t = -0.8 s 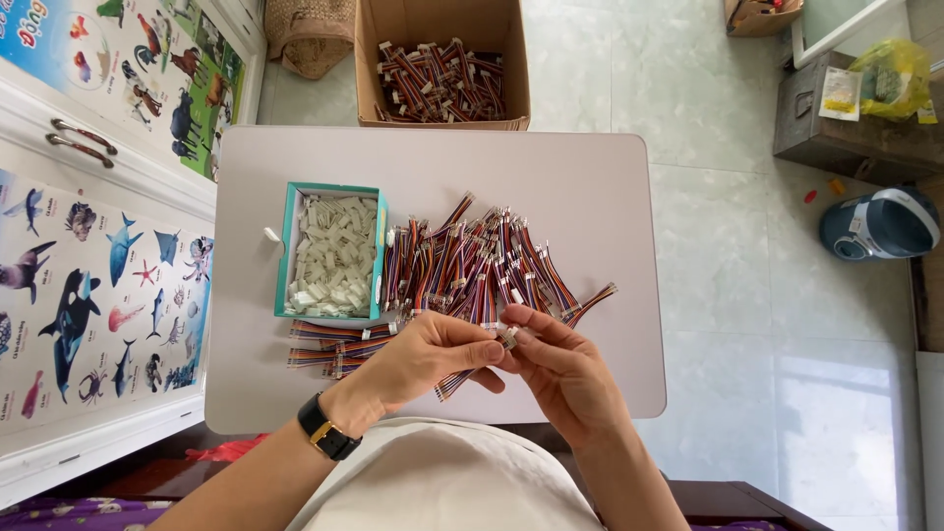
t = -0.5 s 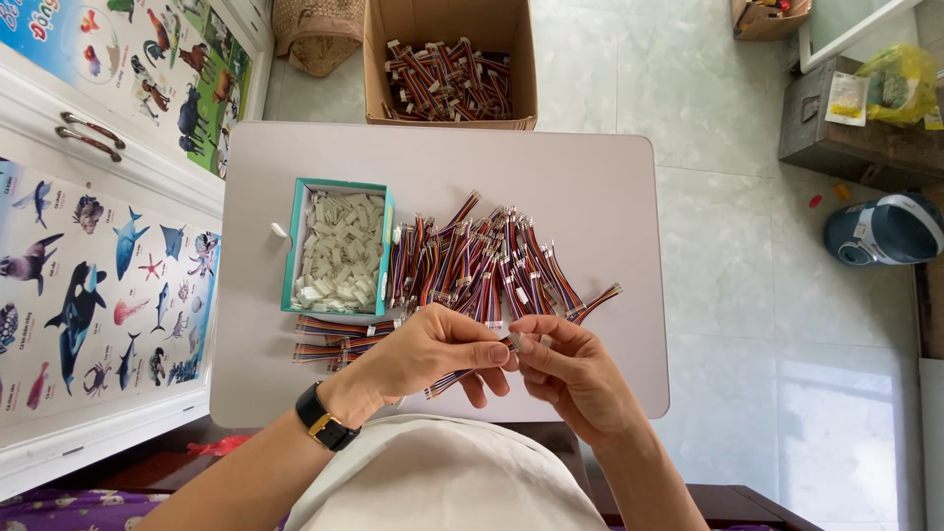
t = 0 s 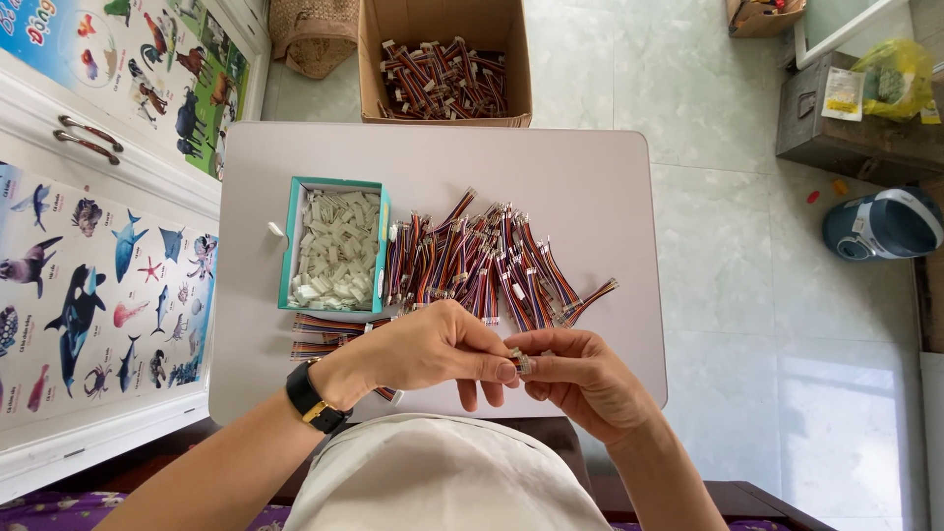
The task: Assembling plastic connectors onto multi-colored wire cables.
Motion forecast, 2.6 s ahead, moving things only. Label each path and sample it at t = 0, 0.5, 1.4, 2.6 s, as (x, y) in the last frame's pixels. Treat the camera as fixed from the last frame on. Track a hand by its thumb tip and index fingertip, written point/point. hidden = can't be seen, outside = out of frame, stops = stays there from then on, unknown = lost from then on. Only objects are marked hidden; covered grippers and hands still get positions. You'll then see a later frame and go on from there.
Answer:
multi-colored wire cable: (450, 363) (448, 364) (449, 357) (482, 339)
small white plastic connector: (522, 363) (518, 351) (518, 348) (516, 338)
left hand: (512, 375)/(508, 392) (501, 363)/(499, 381) (504, 362)/(493, 375) (504, 355)/(494, 372)
right hand: (530, 366)/(512, 345) (536, 356)/(517, 335) (534, 351)/(519, 333) (518, 346)/(512, 335)

